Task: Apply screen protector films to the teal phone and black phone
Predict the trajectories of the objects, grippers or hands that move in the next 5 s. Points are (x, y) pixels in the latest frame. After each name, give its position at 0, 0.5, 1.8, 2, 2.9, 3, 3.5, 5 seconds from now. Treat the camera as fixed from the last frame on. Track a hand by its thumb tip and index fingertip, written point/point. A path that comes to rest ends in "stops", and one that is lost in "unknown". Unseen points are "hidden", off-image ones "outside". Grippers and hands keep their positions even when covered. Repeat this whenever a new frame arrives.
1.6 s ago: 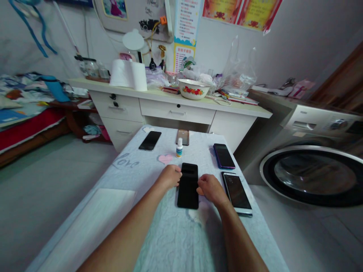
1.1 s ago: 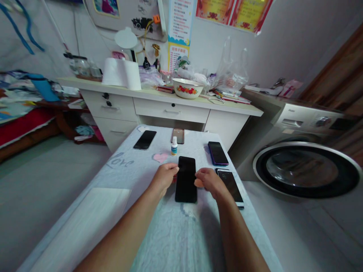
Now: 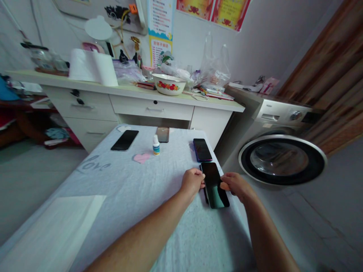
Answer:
black smartphone: (125, 140) (125, 140) (125, 140) (125, 140) (128, 145) (128, 148) (133, 168) (158, 193)
small orange scraper: (223, 186) (223, 184) (170, 175) (170, 179) (171, 180) (171, 181) (164, 181) (164, 187)
left hand: (205, 176)/(205, 176) (205, 174)/(204, 175) (137, 162)/(138, 161) (128, 154)/(119, 149) (136, 155)/(118, 151) (137, 158)/(119, 154) (140, 181)/(125, 173) (151, 170)/(156, 165)
right hand: (221, 178)/(222, 182) (220, 177)/(221, 182) (173, 175)/(170, 176) (173, 181)/(170, 181) (172, 180)/(172, 182) (171, 180)/(171, 182) (163, 182)/(165, 183) (166, 189)/(161, 188)

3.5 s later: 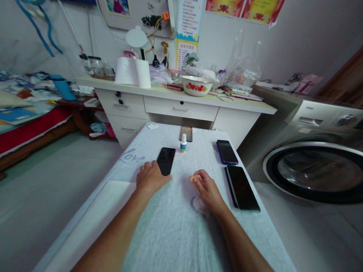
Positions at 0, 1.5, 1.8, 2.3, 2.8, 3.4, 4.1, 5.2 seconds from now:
black smartphone: (164, 162) (186, 189) (186, 189) (186, 189) (187, 189) (187, 189) (186, 191) (187, 195)
small orange scraper: (193, 178) (192, 184) (191, 183) (189, 192) (191, 175) (189, 166) (189, 168) (196, 171)
left hand: (170, 175)/(157, 167) (180, 166)/(183, 162) (179, 167)/(185, 165) (179, 167)/(184, 165) (179, 167)/(185, 165) (178, 166)/(183, 163) (177, 166)/(183, 162) (182, 167)/(187, 167)
right hand: (193, 179)/(194, 180) (195, 186)/(190, 185) (195, 184)/(190, 185) (195, 191)/(188, 195) (193, 175)/(189, 175) (190, 166)/(188, 167) (190, 167)/(187, 168) (198, 172)/(196, 171)

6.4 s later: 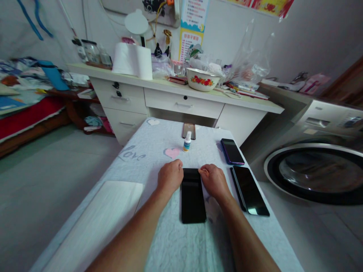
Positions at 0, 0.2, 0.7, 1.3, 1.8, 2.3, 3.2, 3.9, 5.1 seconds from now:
small orange scraper: (200, 171) (200, 171) (199, 168) (199, 168) (199, 169) (198, 169) (189, 167) (183, 167) (183, 169)
right hand: (201, 170)/(199, 172) (201, 171)/(199, 173) (201, 168)/(198, 170) (204, 165)/(199, 167) (201, 167)/(200, 171) (200, 168)/(197, 170) (191, 167)/(189, 170) (184, 169)/(181, 168) (186, 171)/(181, 172)

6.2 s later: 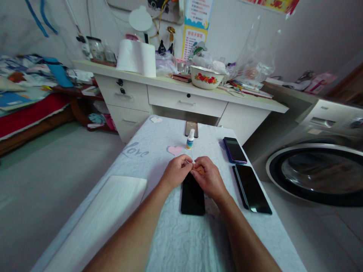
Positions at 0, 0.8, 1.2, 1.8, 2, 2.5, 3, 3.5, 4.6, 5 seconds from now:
small orange scraper: (196, 168) (192, 169) (192, 169) (196, 166) (197, 164) (201, 165) stops
left hand: (192, 165)/(193, 164) (193, 165)/(192, 164) (193, 166)/(192, 164) (195, 169)/(196, 164) (195, 168)/(196, 165) (184, 162)/(187, 160) (182, 163)/(186, 160) (183, 164)/(188, 164) (180, 166)/(186, 165) (180, 165)/(186, 165)
right hand: (193, 170)/(195, 169) (196, 168)/(192, 169) (190, 173)/(192, 170) (197, 168)/(197, 171) (197, 167)/(197, 164) (202, 165)/(203, 168) stops

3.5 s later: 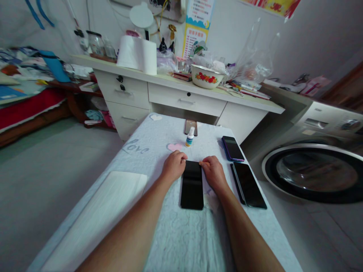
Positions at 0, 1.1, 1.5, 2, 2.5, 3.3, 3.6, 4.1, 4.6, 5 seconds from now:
small orange scraper: (201, 163) (199, 164) (200, 163) (197, 162) (197, 162) (193, 162) (189, 162) (186, 162) (186, 162) (184, 169)
right hand: (202, 162)/(202, 164) (200, 163)/(201, 166) (203, 162)/(201, 164) (199, 161)/(197, 163) (201, 162)/(197, 164) (196, 162)/(193, 164) (191, 162)/(188, 163) (188, 162)/(186, 163) (186, 162)/(184, 165) (187, 169)/(183, 172)

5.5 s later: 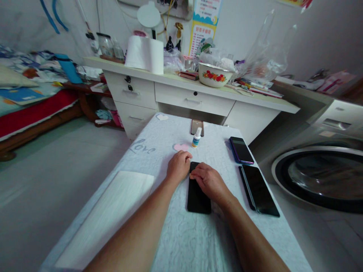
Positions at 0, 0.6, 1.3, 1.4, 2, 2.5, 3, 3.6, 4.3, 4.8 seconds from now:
small orange scraper: (192, 176) (194, 174) (197, 171) (197, 171) (197, 171) (198, 170) (204, 166) stops
right hand: (195, 174)/(190, 179) (198, 176)/(194, 177) (198, 171)/(196, 175) (198, 169)/(197, 175) (199, 171)/(199, 176) (203, 172)/(199, 173) (205, 166)/(202, 168) (206, 167)/(202, 169) stops

